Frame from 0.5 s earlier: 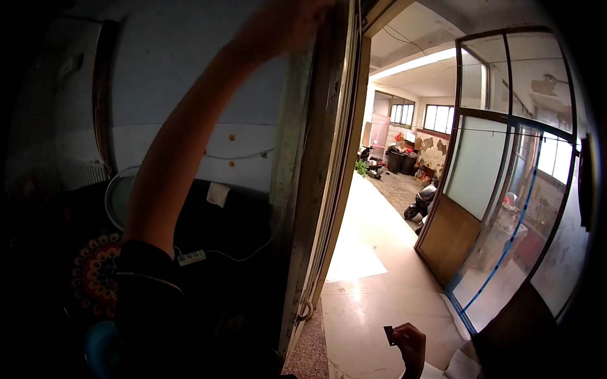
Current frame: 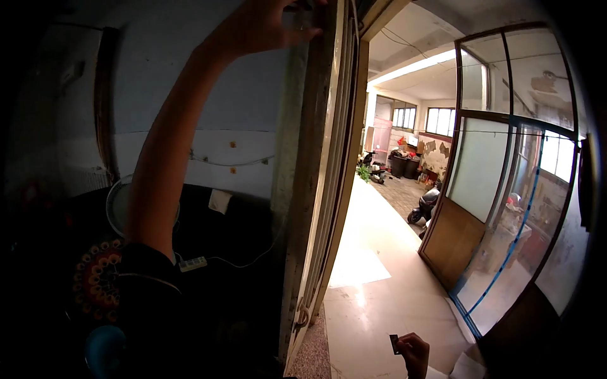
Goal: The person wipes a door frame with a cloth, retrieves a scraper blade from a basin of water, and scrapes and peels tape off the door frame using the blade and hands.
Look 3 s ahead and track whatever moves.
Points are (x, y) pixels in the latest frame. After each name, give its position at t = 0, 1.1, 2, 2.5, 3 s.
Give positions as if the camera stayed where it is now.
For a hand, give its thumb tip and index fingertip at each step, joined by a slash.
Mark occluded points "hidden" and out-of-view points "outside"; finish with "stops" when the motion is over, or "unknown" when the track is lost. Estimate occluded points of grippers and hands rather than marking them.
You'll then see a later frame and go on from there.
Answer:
left hand: (319, 29)/(323, 9) (323, 4)/outside outside outside outside

